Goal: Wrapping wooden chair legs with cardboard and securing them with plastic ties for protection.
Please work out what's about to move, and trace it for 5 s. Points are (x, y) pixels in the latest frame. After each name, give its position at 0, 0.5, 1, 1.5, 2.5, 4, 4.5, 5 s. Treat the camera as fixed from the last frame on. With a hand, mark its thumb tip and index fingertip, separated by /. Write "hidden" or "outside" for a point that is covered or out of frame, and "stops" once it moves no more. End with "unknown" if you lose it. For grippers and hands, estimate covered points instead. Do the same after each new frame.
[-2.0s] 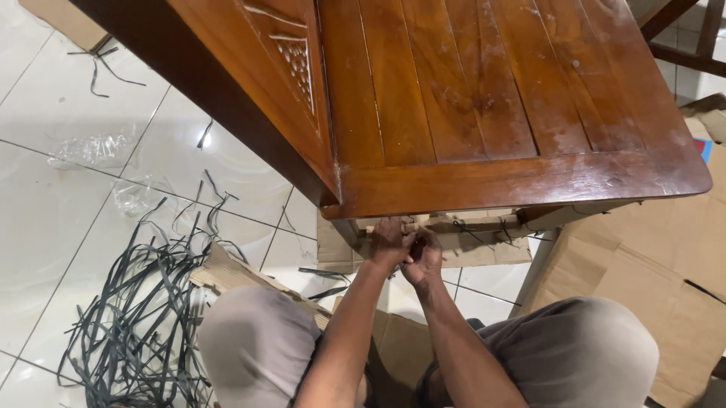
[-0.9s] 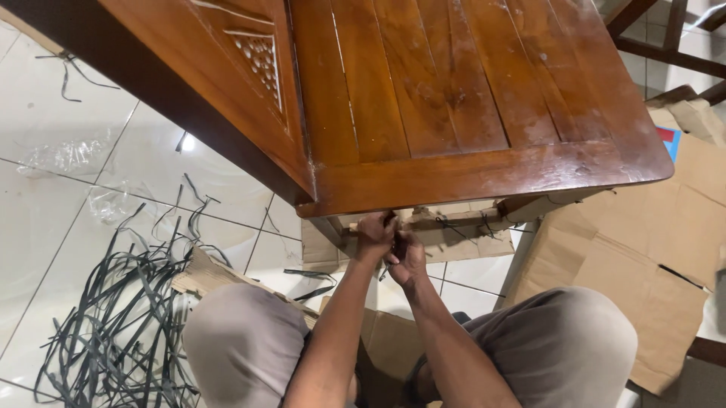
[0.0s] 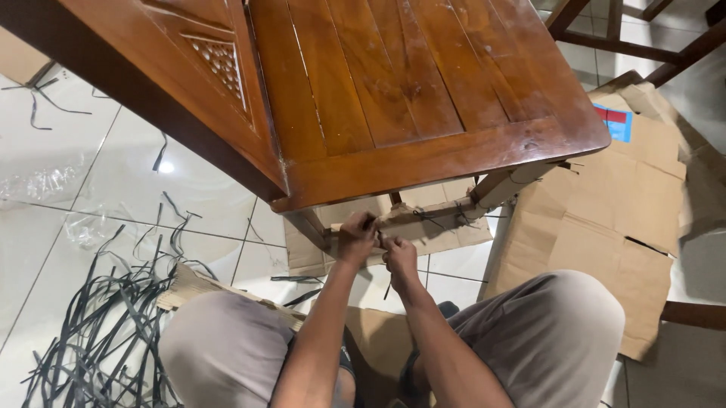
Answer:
black plastic tie: (380, 240) (377, 237) (376, 237) (379, 233) (376, 233) (376, 232) (376, 225) (378, 225)
left hand: (380, 222)/(377, 226) (377, 235)/(374, 237) (374, 236)/(373, 238) (378, 242)/(380, 241) (379, 233)/(376, 236) (373, 246)/(366, 238) (370, 210)/(364, 219) (372, 202)/(374, 199)
right hand: (384, 239)/(382, 241) (379, 240)/(376, 246) (384, 242)/(384, 245) (379, 230)/(381, 232) (378, 239)/(378, 238) (381, 242)/(380, 240) (386, 242)/(383, 240) (388, 253)/(382, 243)

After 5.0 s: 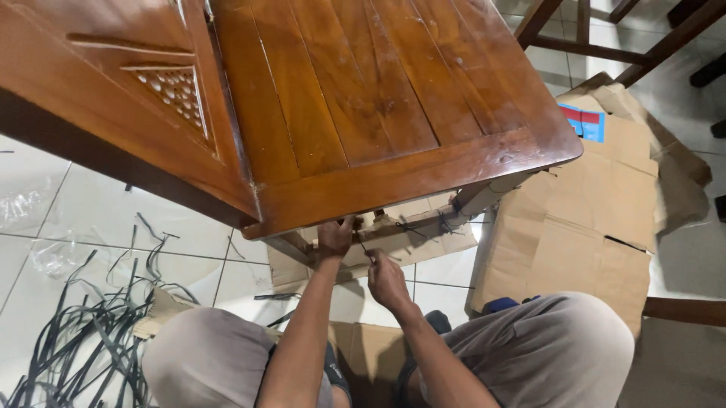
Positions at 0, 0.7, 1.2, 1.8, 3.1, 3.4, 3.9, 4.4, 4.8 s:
left hand: (354, 217)/(356, 213) (351, 221)/(355, 226) (362, 229)/(353, 225) (359, 237)/(359, 235) (358, 244)/(358, 244) (357, 243)/(357, 242) (354, 241)/(353, 241) (357, 246)/(357, 242) (350, 241)/(349, 241)
right hand: (372, 269)/(366, 258) (370, 264)/(363, 259) (368, 266)/(359, 261) (367, 265)/(364, 246) (362, 243)/(364, 241) (360, 248)/(362, 246) (359, 246)/(356, 246) (359, 243)/(357, 247) (361, 247)/(362, 251)

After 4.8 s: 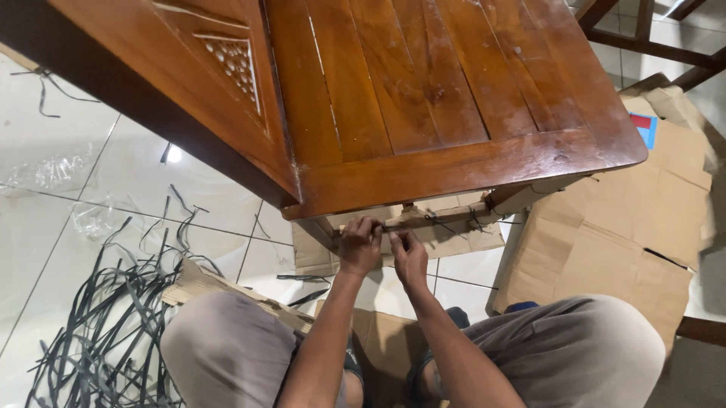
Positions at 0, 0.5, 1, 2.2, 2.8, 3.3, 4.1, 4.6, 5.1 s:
wooden chair: (363, 102) (363, 102) (363, 102) (363, 102) (374, 84) (382, 82) (404, 78) (411, 77) (419, 80)
left hand: (380, 229)/(379, 228) (380, 220)/(380, 221) (383, 223)/(381, 220) (382, 220)/(379, 213) (348, 232)/(342, 240) (334, 224)/(326, 208) (382, 223)/(362, 202) (354, 208)/(372, 198) (386, 221)/(385, 219)
right hand: (391, 235)/(390, 240) (393, 247)/(390, 250) (398, 258)/(395, 257) (432, 244)/(433, 243) (423, 222)/(438, 221) (413, 228)/(436, 221) (424, 203)/(430, 184) (367, 221)/(382, 201) (382, 219)/(387, 194)

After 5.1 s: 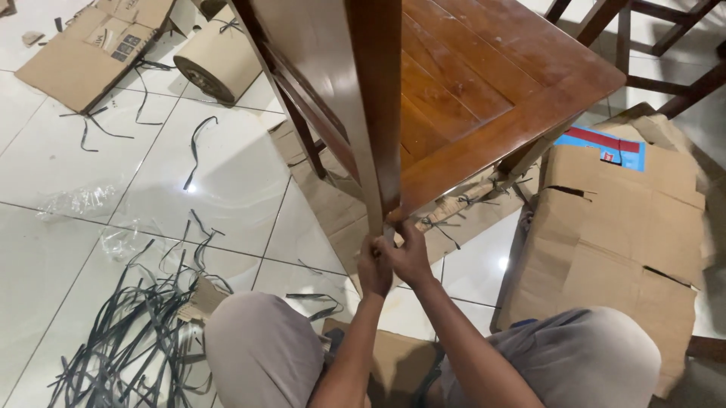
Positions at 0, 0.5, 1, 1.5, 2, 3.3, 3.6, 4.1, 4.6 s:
wooden chair: (406, 113) (404, 111) (404, 114) (397, 106) (405, 109) (404, 129) stops
folded cardboard strip: (204, 301) (204, 301) (204, 301) (204, 301) (204, 301) (248, 325) (245, 328) (254, 287) (312, 283)
left hand: (384, 242)/(383, 241) (355, 194)/(389, 189) (378, 215)/(397, 221) (417, 206)/(411, 187) (442, 215)/(427, 193) (371, 260)/(372, 249) (349, 279)/(349, 273) (302, 248)/(306, 242) (367, 255)/(362, 247)
right hand: (379, 238)/(383, 215) (473, 187)/(461, 179) (495, 169)/(465, 170) (493, 131)/(459, 139) (492, 137)/(472, 150) (355, 284)/(358, 278) (339, 300)/(340, 293) (353, 263)/(343, 255) (428, 237)/(415, 249)

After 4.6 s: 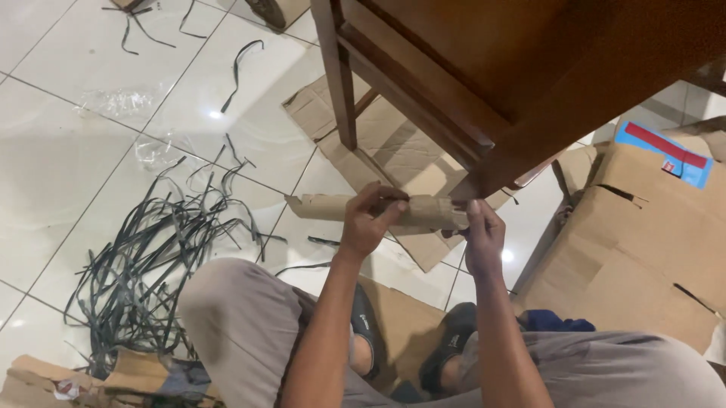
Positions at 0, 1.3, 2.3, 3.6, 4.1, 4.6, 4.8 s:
folded cardboard strip: (383, 211) (481, 200) (485, 193) (470, 195) (465, 203) stops
left hand: (409, 207)/(405, 198) (447, 187)/(445, 177) (489, 213)/(477, 183) (489, 219)/(475, 187) (479, 228)/(454, 175) (373, 206)/(371, 205) (348, 234)/(345, 233)
right hand: (473, 200)/(455, 210) (458, 216)/(486, 197) (455, 221)/(473, 208) (447, 216)/(461, 209) (446, 219)/(466, 206) (432, 231)/(482, 212) (430, 236)/(476, 225)

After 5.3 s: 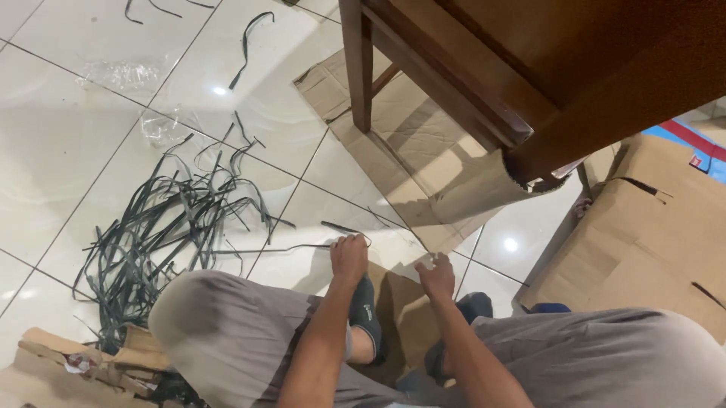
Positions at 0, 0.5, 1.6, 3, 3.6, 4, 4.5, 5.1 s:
black plastic tie: (309, 246) (329, 259) (357, 230) (348, 231) stops
black plastic tie: (244, 134) (244, 134) (244, 134) (244, 134) (244, 134) (250, 138) (382, 211) (455, 256)
left hand: (364, 247)/(361, 247) (370, 250)/(369, 248) (399, 241)/(404, 232) (325, 215)/(323, 220) (251, 168)/(249, 162) (254, 171)/(251, 166) (378, 212)/(381, 207) (439, 270)/(444, 270)
right hand: (418, 264)/(441, 254) (394, 255)/(398, 247) (421, 221)/(396, 223) (359, 259)/(364, 244) (352, 288)/(358, 262) (352, 281)/(355, 257) (402, 226)/(401, 226) (463, 250)/(460, 262)

